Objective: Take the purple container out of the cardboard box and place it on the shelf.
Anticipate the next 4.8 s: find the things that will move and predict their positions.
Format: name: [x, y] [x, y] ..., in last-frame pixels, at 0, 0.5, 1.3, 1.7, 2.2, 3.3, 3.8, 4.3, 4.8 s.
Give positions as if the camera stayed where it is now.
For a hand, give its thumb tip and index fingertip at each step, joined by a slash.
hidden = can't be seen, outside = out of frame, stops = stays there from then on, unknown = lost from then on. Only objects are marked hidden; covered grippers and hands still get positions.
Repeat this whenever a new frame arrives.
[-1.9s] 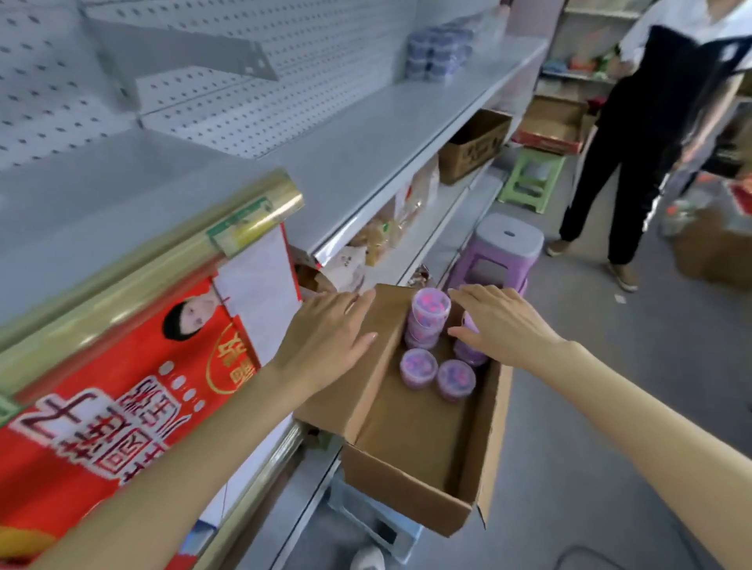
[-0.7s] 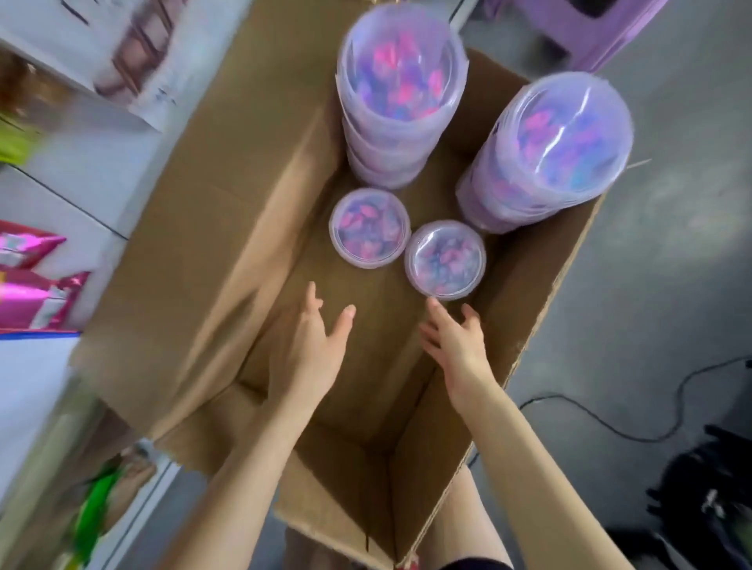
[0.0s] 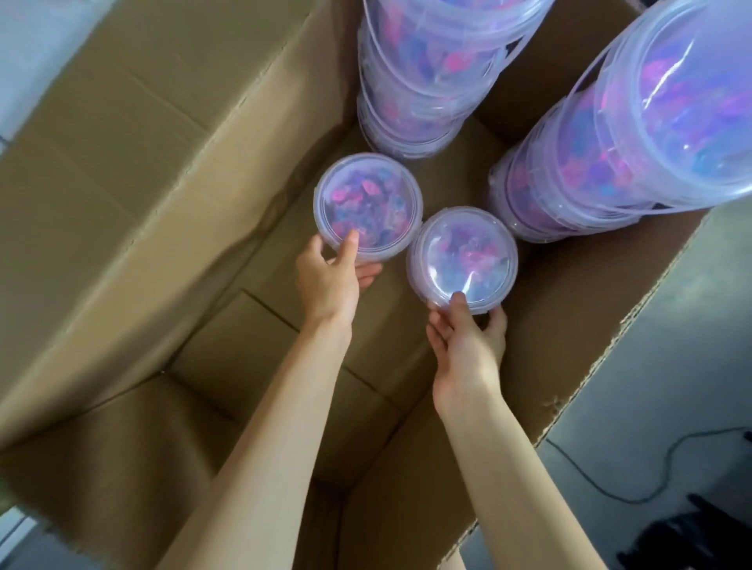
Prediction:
purple lidded tub of laundry pods: [368, 207] [66, 489] hidden hidden hidden hidden hidden hidden hidden
purple lidded tub of laundry pods: [463, 260] [369, 410] hidden hidden hidden hidden hidden hidden hidden
left hand: [351, 229]/[345, 231] [29, 558]/[53, 524] unknown
right hand: [454, 294]/[481, 288] [389, 507]/[422, 426] unknown

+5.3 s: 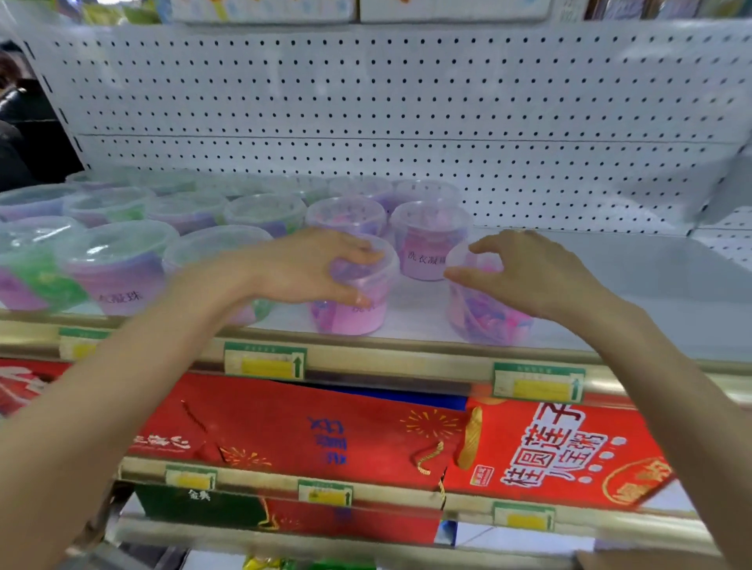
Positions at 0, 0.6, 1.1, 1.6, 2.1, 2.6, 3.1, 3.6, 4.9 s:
purple lidded tub of laundry pods: [355, 287] [329, 288] [325, 286] [325, 287] [335, 288] stops
purple lidded tub of laundry pods: [488, 294] [455, 285] [424, 291] stops
left hand: [372, 298]/[384, 249] [334, 299]/[358, 252] [323, 294]/[353, 253] [320, 296]/[342, 251] [394, 308]/[408, 242] outside outside outside outside
right hand: [445, 268]/[466, 243] [421, 273]/[428, 249] [412, 293]/[385, 257] [410, 297]/[397, 253] [459, 301]/[462, 257] outside outside outside outside

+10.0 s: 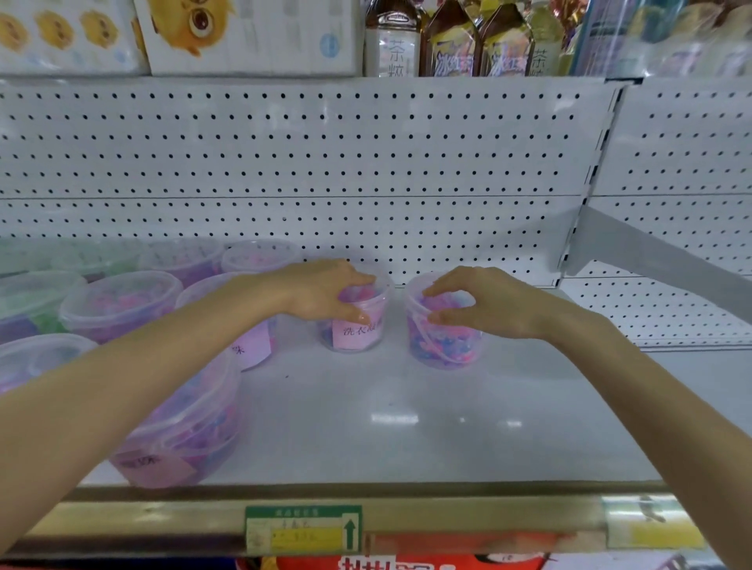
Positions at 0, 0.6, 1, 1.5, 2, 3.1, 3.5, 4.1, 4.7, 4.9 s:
purple lidded tub of laundry pods: [356, 311] [345, 282] [346, 279] [344, 280] [346, 279] [345, 278] [338, 273] stops
purple lidded tub of laundry pods: [445, 321] [441, 318] [424, 295] [412, 284] [412, 280] [415, 275] stops
left hand: [370, 316]/[376, 274] [340, 284]/[359, 254] [344, 282]/[359, 254] [350, 275]/[360, 253] [350, 276]/[360, 254] [355, 274]/[365, 244] [544, 402]/[563, 330] outside outside outside
right hand: [429, 316]/[421, 289] [400, 298]/[425, 300] [396, 280]/[390, 266] [387, 271]/[397, 265] [394, 271]/[393, 260] [419, 288]/[430, 242] [589, 440]/[604, 341] outside outside outside

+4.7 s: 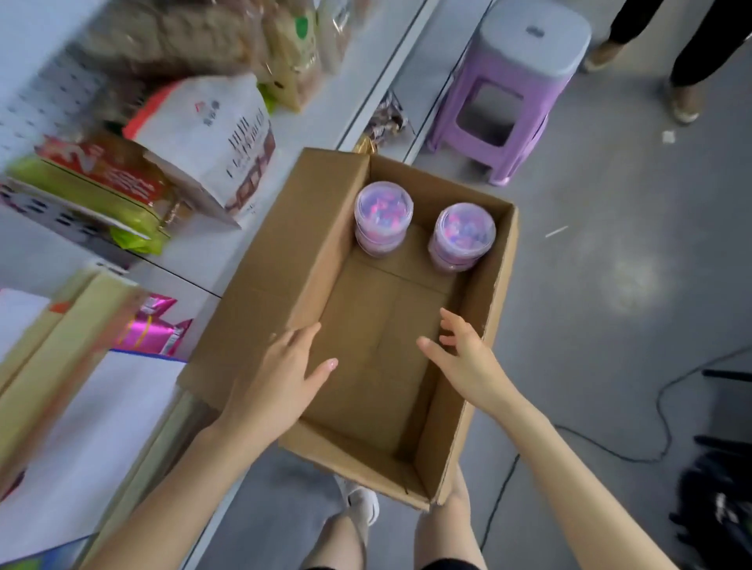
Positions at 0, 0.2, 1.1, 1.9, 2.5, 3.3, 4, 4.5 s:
purple lidded tub of laundry pods: [383, 210] [383, 210] [387, 203] [292, 350] hidden hidden hidden hidden
purple lidded tub of laundry pods: [464, 232] [464, 232] [458, 211] [385, 326] hidden hidden hidden hidden
left hand: [332, 356]/[316, 318] [359, 309]/[339, 288] [380, 218]/[376, 222] [289, 370]/[289, 360] unknown
right hand: [418, 337]/[440, 304] [427, 296]/[435, 297] [463, 244]/[454, 243] [426, 324]/[420, 328] unknown

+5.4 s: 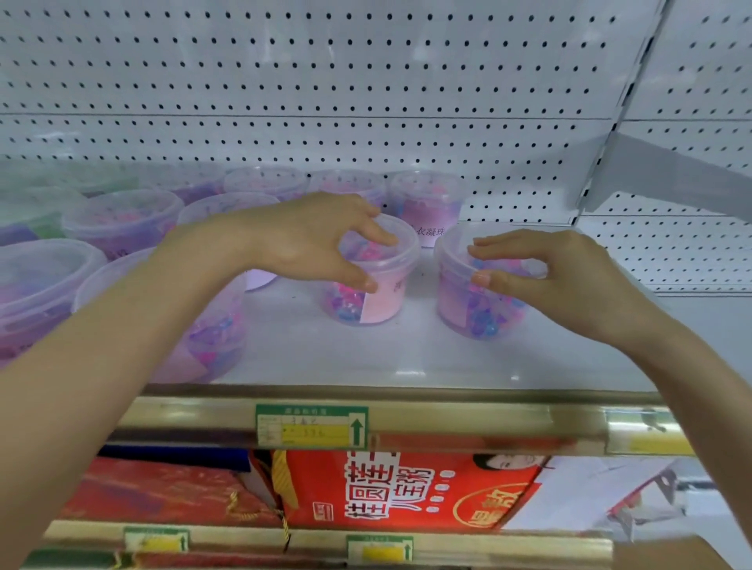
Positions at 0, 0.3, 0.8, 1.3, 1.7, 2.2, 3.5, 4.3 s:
purple lidded tub of laundry pods: [370, 270] [367, 266] [354, 249] [347, 243] [343, 245] [345, 242] [328, 262] hidden
purple lidded tub of laundry pods: [485, 282] [474, 280] [451, 266] [437, 257] [437, 247] [436, 243] [442, 268] hidden
left hand: [382, 284]/[405, 232] [380, 273]/[391, 235] [347, 255]/[369, 215] [349, 249]/[359, 203] [342, 250]/[357, 205] [341, 249]/[360, 204] outside outside
right hand: [470, 277]/[461, 253] [452, 263]/[453, 245] [422, 257]/[429, 231] [403, 244]/[414, 222] [424, 239]/[441, 237] [423, 242]/[417, 217] outside outside

